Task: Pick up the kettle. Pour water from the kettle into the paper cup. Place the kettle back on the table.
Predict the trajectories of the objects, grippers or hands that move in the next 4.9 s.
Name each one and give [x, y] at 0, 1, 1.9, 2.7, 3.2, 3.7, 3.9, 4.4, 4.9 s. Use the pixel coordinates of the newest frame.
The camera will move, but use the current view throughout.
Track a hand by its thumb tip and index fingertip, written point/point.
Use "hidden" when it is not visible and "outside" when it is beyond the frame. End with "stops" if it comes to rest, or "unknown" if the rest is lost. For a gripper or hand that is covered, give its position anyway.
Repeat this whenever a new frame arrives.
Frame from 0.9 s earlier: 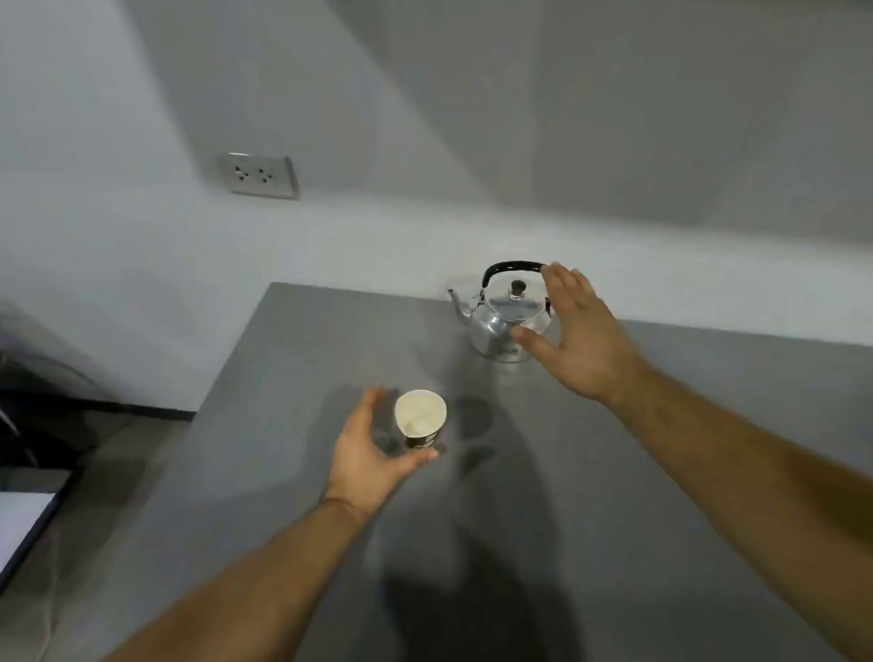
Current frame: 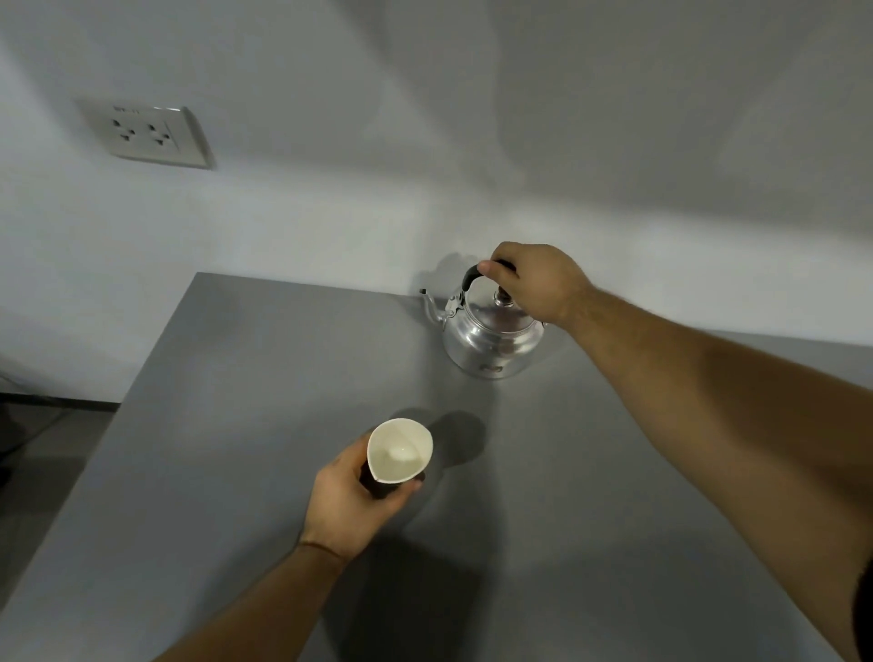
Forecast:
silver kettle with black handle: [492, 332] [543, 469] [541, 476] [536, 458] [539, 457] [529, 465] [521, 476] [523, 420] [499, 350]
right hand: [484, 260]/[495, 278] [479, 372]/[478, 380] [411, 379]/[463, 401] [402, 383]/[449, 394] [407, 383]/[455, 392] [401, 382]/[451, 400] [415, 376]/[459, 405] [508, 344]/[502, 362] [498, 269]/[495, 293]

